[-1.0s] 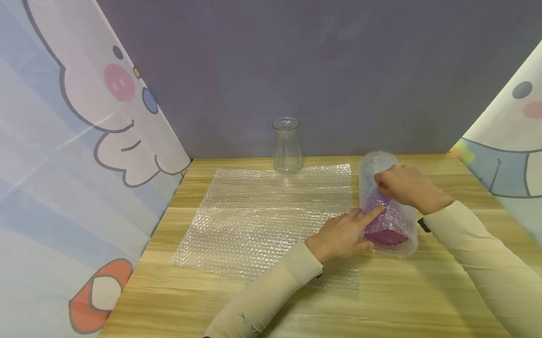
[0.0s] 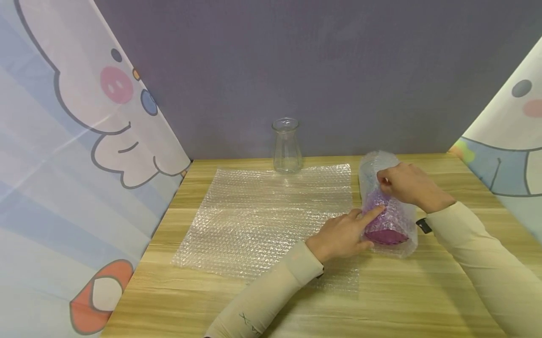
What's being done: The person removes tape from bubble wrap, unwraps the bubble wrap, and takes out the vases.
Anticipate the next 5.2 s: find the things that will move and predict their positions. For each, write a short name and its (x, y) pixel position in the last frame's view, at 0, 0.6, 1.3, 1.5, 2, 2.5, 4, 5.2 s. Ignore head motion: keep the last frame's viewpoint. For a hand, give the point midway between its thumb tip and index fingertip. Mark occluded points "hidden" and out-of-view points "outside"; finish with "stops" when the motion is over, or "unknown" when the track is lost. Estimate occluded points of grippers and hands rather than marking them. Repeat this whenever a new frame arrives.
clear bubble wrap sheet: (387, 203) (388, 203) (387, 203) (387, 203) (387, 202) (388, 201) (405, 205) (395, 205)
left hand: (385, 230) (385, 230) (385, 230) (385, 230) (383, 230) (383, 230) (378, 225) (378, 222)
right hand: (393, 188) (393, 187) (393, 187) (393, 187) (399, 182) (406, 175) (479, 173) unknown

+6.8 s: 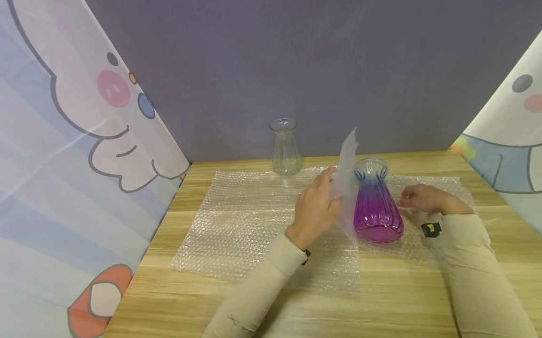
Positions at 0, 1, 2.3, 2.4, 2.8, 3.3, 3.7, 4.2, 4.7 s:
left hand: (340, 181) (306, 172) (288, 198) (288, 198) (287, 204) (292, 208) (319, 206) (328, 212) (328, 216)

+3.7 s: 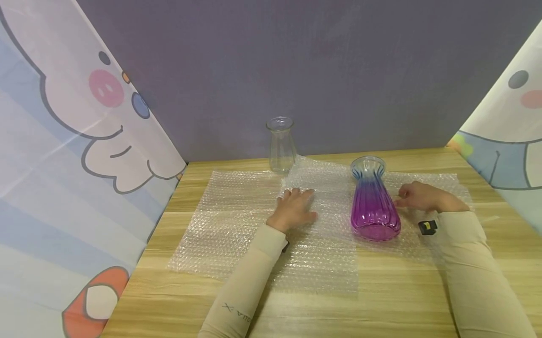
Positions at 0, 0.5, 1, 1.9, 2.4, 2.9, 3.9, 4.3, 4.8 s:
left hand: (316, 205) (326, 211) (325, 215) unknown
right hand: (405, 202) (405, 202) (405, 202) (388, 179) (378, 187) stops

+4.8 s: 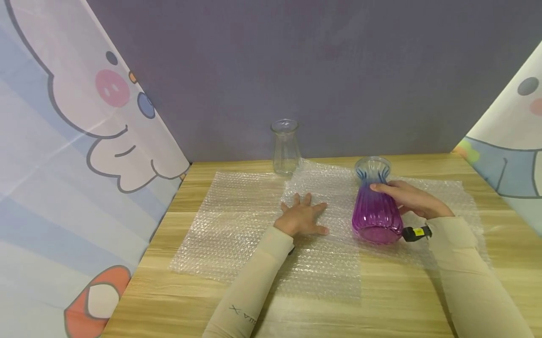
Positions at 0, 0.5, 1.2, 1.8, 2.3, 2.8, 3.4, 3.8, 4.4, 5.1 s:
purple and blue glass vase: (375, 203) (375, 192) (373, 176) (375, 167) (378, 163) (382, 159) (382, 155) (383, 153) (385, 151) (391, 146)
right hand: (379, 189) (381, 179) (379, 163) (381, 156) (385, 154) (393, 149) (397, 144) (394, 141) (395, 141) (404, 131)

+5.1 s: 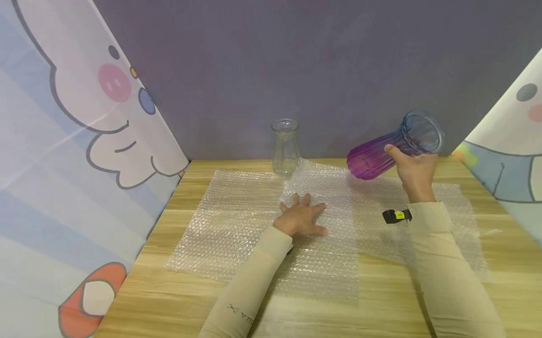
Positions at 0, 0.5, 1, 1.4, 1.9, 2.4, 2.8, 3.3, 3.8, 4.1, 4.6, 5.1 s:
purple and blue glass vase: (391, 148) (394, 145) (393, 142) (391, 143) (388, 145) (385, 146) (382, 144) (378, 142) stops
right hand: (405, 133) (403, 131) (398, 132) (395, 132) (391, 134) (387, 137) (383, 139) (382, 137) (380, 132) stops

